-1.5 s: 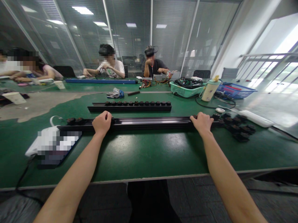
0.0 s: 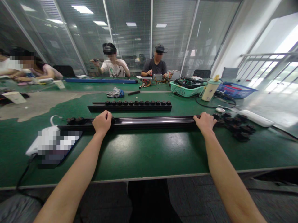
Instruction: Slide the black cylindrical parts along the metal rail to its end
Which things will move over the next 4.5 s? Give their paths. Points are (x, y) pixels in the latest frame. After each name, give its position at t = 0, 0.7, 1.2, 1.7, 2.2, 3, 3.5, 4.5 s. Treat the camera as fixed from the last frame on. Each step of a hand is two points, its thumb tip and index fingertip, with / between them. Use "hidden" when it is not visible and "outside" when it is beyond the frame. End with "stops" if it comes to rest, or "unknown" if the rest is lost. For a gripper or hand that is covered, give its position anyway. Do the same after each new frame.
black cylindrical part: (198, 116) (199, 117) (201, 117) (203, 116) (204, 117) (208, 116) (210, 116) (215, 116)
right hand: (196, 116)/(200, 117) (197, 116)/(202, 117) (199, 117)/(206, 117) (199, 117)/(205, 117) (201, 116)/(209, 117) (204, 116)/(211, 117) (206, 116)/(213, 117) (210, 119)/(218, 120)

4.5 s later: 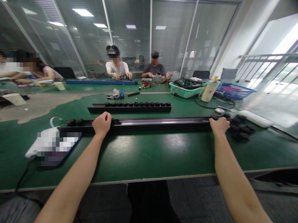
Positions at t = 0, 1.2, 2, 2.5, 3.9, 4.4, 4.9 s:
right hand: (210, 120)/(217, 121) (217, 117)/(220, 113) (111, 124)/(113, 117) (107, 124)/(107, 117) (109, 125)/(106, 119) (109, 125)/(105, 124) (110, 125)/(106, 123)

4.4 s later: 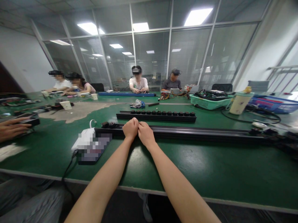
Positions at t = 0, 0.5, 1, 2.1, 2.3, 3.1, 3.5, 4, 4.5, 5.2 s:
right hand: (139, 128)/(135, 126) (140, 128)/(136, 126) (142, 128)/(138, 127) (145, 129)/(140, 126) (145, 130)/(140, 126) (146, 130)/(142, 126) (147, 129)/(141, 126) (147, 129)/(143, 127) (147, 128)/(145, 126) (149, 129)/(145, 127)

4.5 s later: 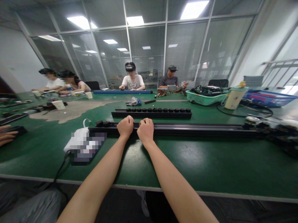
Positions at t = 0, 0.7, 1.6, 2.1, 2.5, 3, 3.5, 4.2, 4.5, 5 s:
right hand: (142, 126)/(140, 124) (144, 127)/(140, 125) (145, 126)/(141, 124) (146, 126)/(142, 124) (146, 126)/(143, 124) (147, 126)/(143, 123) (147, 125)/(144, 124) (147, 125)/(144, 123) stops

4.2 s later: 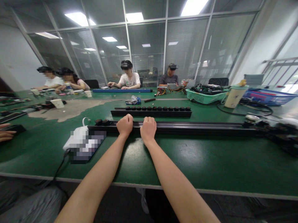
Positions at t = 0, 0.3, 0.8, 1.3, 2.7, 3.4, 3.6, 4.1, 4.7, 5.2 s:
right hand: (146, 124)/(144, 122) (147, 123)/(144, 122) (148, 123)/(146, 122) (149, 122)/(147, 121) (153, 122)/(152, 121) (159, 124)/(155, 123) (160, 124)/(156, 121) (163, 124)/(158, 121) (165, 124)/(159, 121) (166, 124)/(160, 121)

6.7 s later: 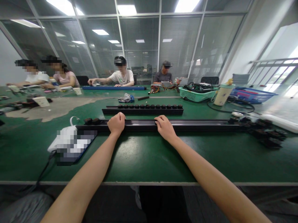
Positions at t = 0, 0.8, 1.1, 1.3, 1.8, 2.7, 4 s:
black cylindrical part: (157, 122) (159, 122) (159, 122) (160, 122) (161, 122) (163, 122) (165, 122)
right hand: (157, 122)/(153, 120) (160, 122)/(155, 120) (161, 122)/(156, 120) (161, 122)/(156, 121) (162, 121)/(158, 122) (162, 122)/(159, 124) (165, 121)/(162, 123)

